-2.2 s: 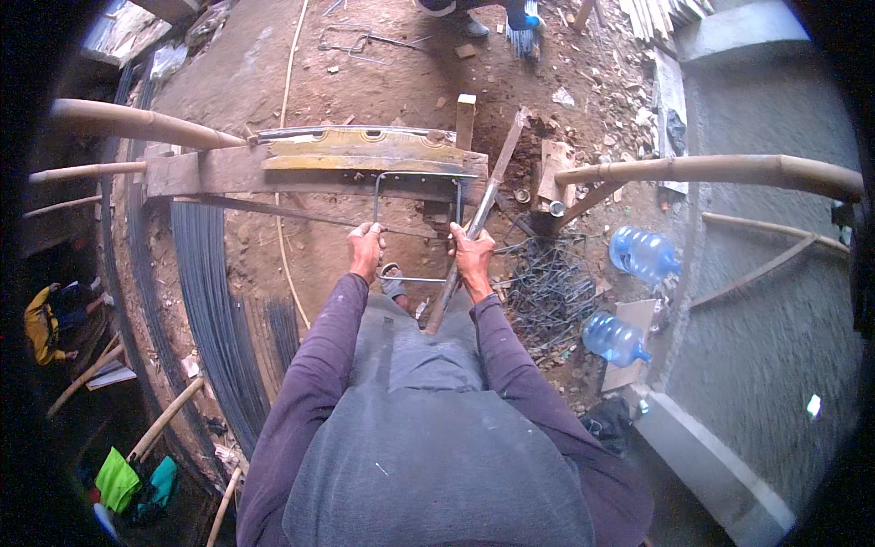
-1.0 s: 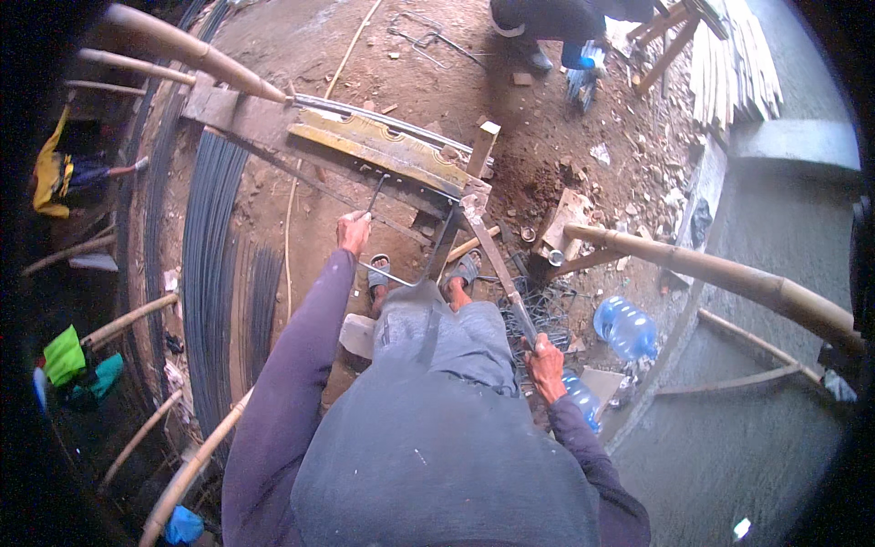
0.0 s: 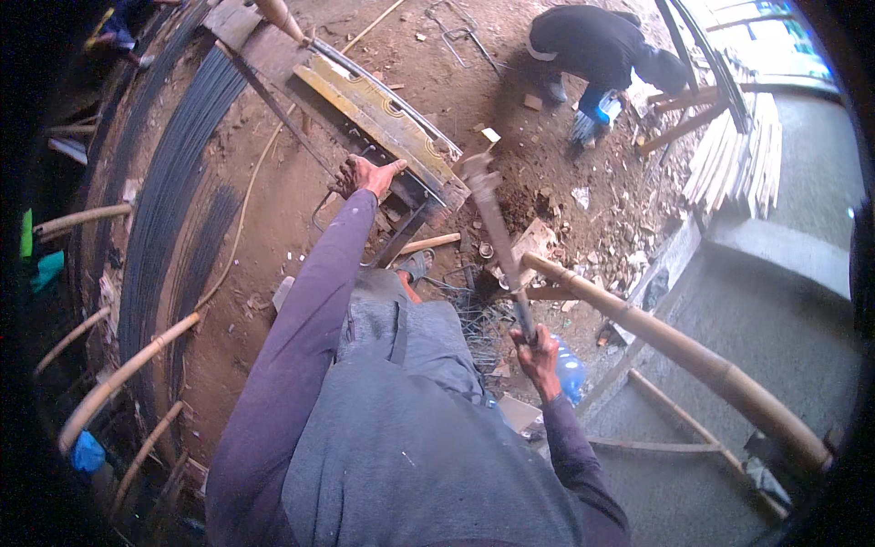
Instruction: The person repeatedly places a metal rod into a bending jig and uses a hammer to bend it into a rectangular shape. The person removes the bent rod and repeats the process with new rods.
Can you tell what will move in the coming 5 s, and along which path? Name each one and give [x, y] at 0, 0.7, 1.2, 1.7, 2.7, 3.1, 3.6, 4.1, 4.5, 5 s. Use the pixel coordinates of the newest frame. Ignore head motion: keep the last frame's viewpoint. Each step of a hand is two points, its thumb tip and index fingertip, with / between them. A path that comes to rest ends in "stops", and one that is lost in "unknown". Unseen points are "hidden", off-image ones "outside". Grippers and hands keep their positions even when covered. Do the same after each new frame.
long steel rebar bending lever: [506, 260] [514, 200] [533, 164] [531, 160] [537, 200] [523, 265] [421, 305] [438, 313] [412, 354] [365, 380]
rectangular rebar stirrup: [372, 212] [378, 212] [374, 214] [373, 213] [370, 221] [373, 210] [378, 204] [379, 187] [376, 192] [466, 292]
left hand: [406, 164]/[349, 152] [400, 166]/[367, 157] [405, 168]/[344, 159] [402, 172]/[343, 161] [400, 171]/[344, 159] [404, 165]/[344, 156] [406, 160]/[354, 152] [361, 154]/[362, 160] [367, 150]/[366, 152] [449, 290]/[457, 286]
right hand: [514, 334]/[527, 333] [547, 210]/[546, 198] [561, 149]/[557, 139] [558, 146]/[555, 139] [569, 191]/[576, 192] [545, 274]/[549, 273] [422, 337]/[424, 340] [426, 338]/[431, 345] [380, 371]/[381, 378] [346, 389]/[348, 394]

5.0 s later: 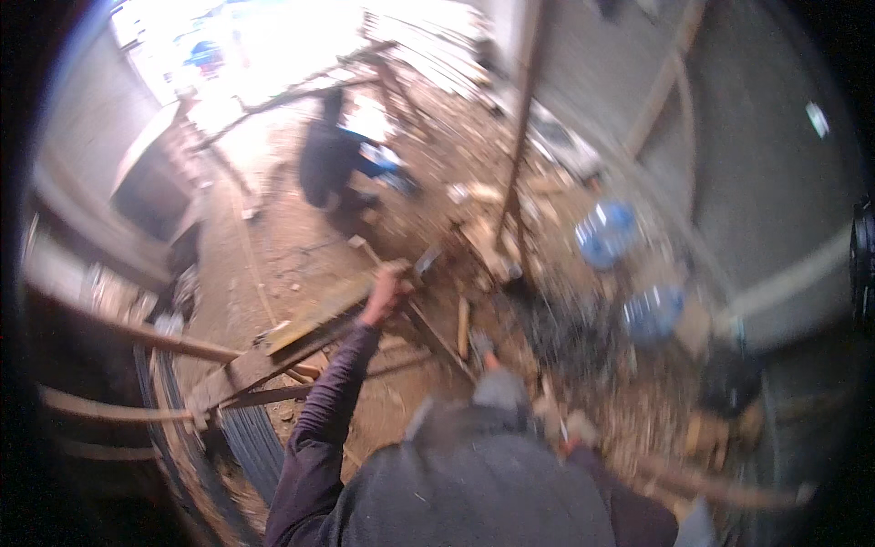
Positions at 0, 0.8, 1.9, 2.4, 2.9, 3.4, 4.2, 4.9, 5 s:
long steel rebar bending lever: [554, 410] [532, 421] [464, 244] [431, 210] [442, 199] [421, 185] [430, 208] [422, 194] [425, 192]
rectangular rebar stirrup: [417, 267] [545, 240] hidden hidden hidden hidden hidden hidden hidden
left hand: [412, 278]/[413, 272] [494, 260]/[499, 267] [347, 285]/[345, 286] [347, 293]/[347, 296] [352, 302]/[352, 307] [297, 255]/[299, 263] [311, 261]/[304, 263] [299, 259]/[301, 268] [293, 254]/[296, 262]
right hand: [555, 431]/[563, 432] [524, 444]/[528, 448] [471, 270]/[483, 271] [443, 212]/[455, 209] [457, 197]/[469, 193] [432, 180]/[442, 177] [431, 199]/[444, 194] [431, 191]/[442, 186] [434, 189]/[446, 185]

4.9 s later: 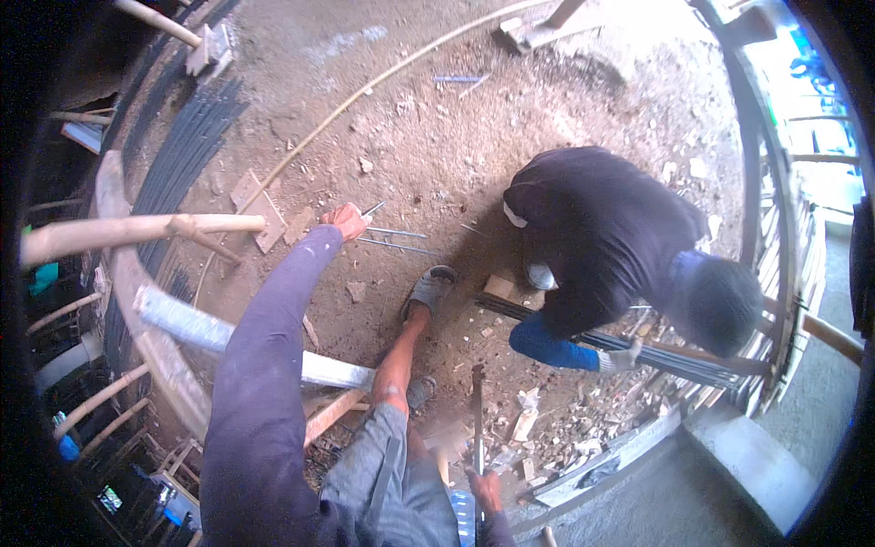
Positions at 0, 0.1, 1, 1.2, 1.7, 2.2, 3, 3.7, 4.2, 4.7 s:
long steel rebar bending lever: [479, 440] [480, 446] [480, 481] [434, 521] [450, 521] [509, 539] outside [200, 533] [219, 538] outside
rectangular rebar stirrup: [364, 219] [357, 221] [262, 418] [250, 434] [240, 437] [255, 492] [199, 516] [197, 530] [217, 514] [238, 542]
partly bent U-shaped rebar rod: [387, 237] [378, 234] [292, 405] [281, 431] [264, 443] [254, 483] [222, 527] [190, 529] [164, 509] [173, 519]
left hand: [365, 218]/[353, 224] [358, 219]/[345, 229] [226, 433]/[242, 430] [214, 435]/[225, 443] [225, 438]/[236, 442] [207, 482]/[216, 475] [174, 515]/[180, 514] [168, 524]/[180, 527] [131, 488]/[139, 502] [136, 512]/[146, 515]
right hand: [466, 472]/[475, 480] [467, 476]/[475, 483] [459, 526]/[459, 517] [432, 546]/[439, 538] [449, 546]/[461, 536] outside outside [203, 539]/[203, 530] [226, 538]/[223, 531] outside

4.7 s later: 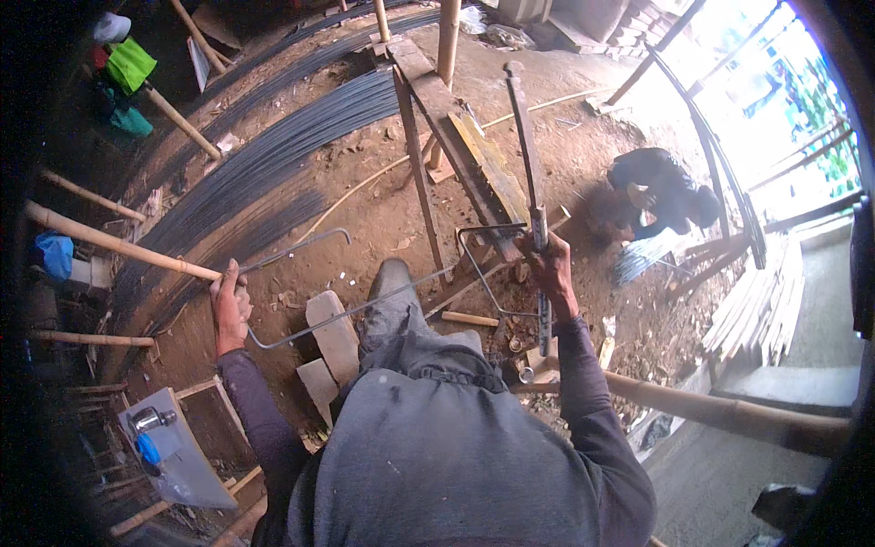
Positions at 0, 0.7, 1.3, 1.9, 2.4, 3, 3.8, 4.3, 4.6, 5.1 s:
long steel rebar bending lever: [536, 208] [431, 42] [399, 65] [393, 64] [447, 148] [569, 248] [627, 343] [571, 291] [549, 268] [525, 285]
rectangular rebar stirrup: [498, 269] [451, 93] [417, 66] [413, 74] stops
partly bent U-shaped rebar rod: [321, 290] [303, 185] [279, 172] [284, 164] [362, 125] [487, 197] [536, 246] [529, 257] [509, 251] [480, 228]
left hand: [232, 261]/[242, 283] [279, 166]/[279, 179] [270, 165]/[271, 176] [293, 158]/[291, 168] [374, 92]/[369, 105] [499, 120]/[507, 140] [564, 266]/[566, 273] [537, 257]/[536, 260] [491, 238]/[491, 239] [472, 185]/[470, 193]
right hand: [519, 240]/[527, 244] [434, 60]/[447, 60] [395, 65]/[396, 57] [397, 69]/[401, 67] [431, 167]/[441, 156] [539, 249]/[553, 245] [593, 336]/[596, 333] [528, 283]/[532, 288] [509, 257]/[517, 262] [506, 269]/[503, 276]

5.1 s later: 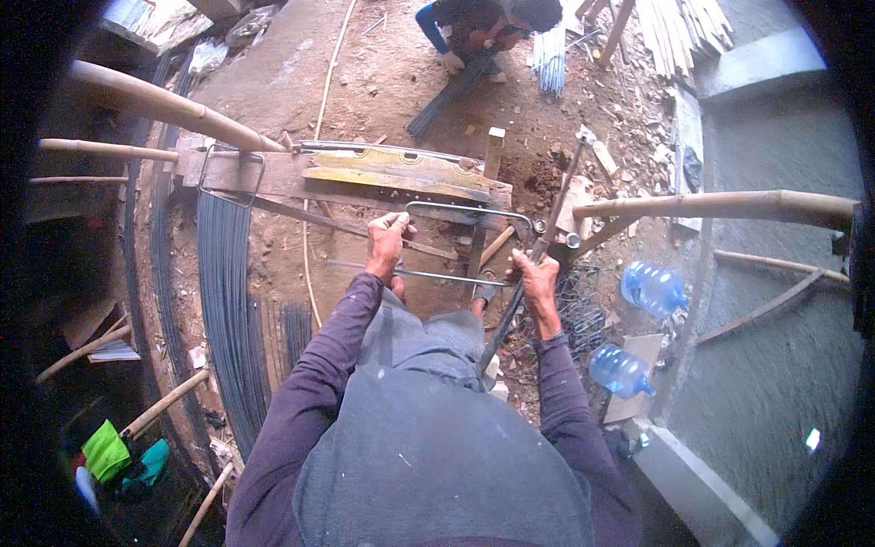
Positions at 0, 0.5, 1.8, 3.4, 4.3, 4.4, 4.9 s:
long steel rebar bending lever: [543, 246] [503, 243] [502, 240] [555, 252] [575, 203] [573, 202] [561, 181]
partly bent U-shaped rebar rod: [458, 242] [436, 229] [437, 230] [434, 235] [438, 239] [436, 236] [445, 242]
left hand: [405, 215]/[411, 220] [385, 199]/[389, 206] [432, 261]/[420, 258] [445, 267]/[424, 259] [447, 270]/[429, 264] [447, 272]/[429, 265] [453, 278]/[438, 278]
right hand: [516, 250]/[519, 256] [483, 232]/[486, 242] [486, 230]/[501, 226] [567, 268]/[566, 247] [583, 202]/[585, 198] [583, 201]/[584, 197] [567, 177]/[566, 172]

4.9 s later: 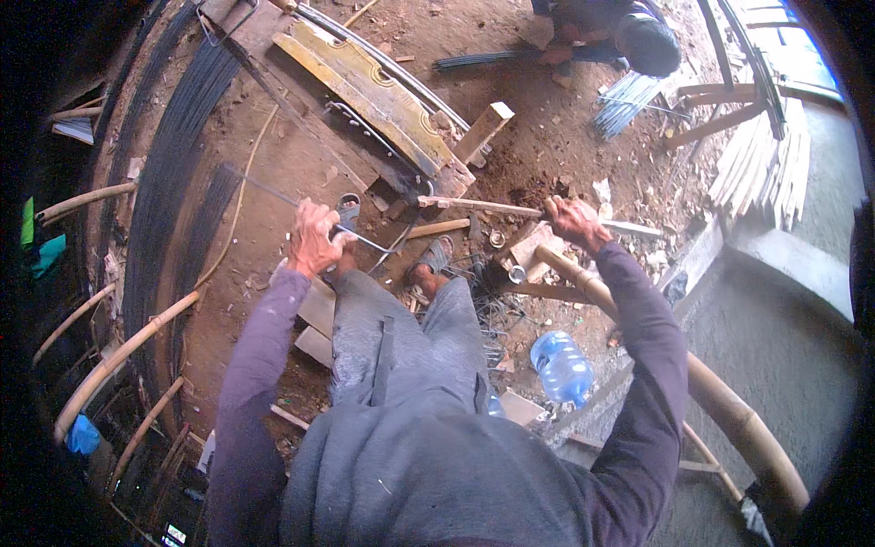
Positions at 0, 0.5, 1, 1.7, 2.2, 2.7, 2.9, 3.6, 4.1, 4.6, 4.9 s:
long steel rebar bending lever: [541, 213] [547, 157] [551, 184] [529, 120] [571, 234] [484, 363] [473, 371] [523, 322] [493, 236] [494, 161] [474, 126]
partly bent U-shaped rebar rod: [366, 191] [386, 212] [383, 213] [404, 230] [390, 234] [457, 157] [441, 190] [156, 107] [376, 125] [447, 105] [394, 68]
left hand: [350, 236]/[333, 226] [386, 264]/[366, 267] [385, 263]/[364, 262] [412, 274]/[392, 278] [390, 284]/[380, 282] [485, 175]/[477, 167] [446, 205]/[455, 196] [163, 97]/[170, 85] [397, 156]/[400, 150] [426, 104]/[461, 99] [319, 49]/[323, 26]
right hand: [550, 214]/[554, 208] [551, 153]/[549, 144] [561, 179]/[562, 174] [547, 119]/[540, 102] [574, 242]/[582, 239] [458, 363]/[464, 367] [452, 369]/[457, 373] [482, 312]/[503, 298] [444, 226]/[484, 188] [462, 138]/[466, 140] [437, 109]/[445, 111]

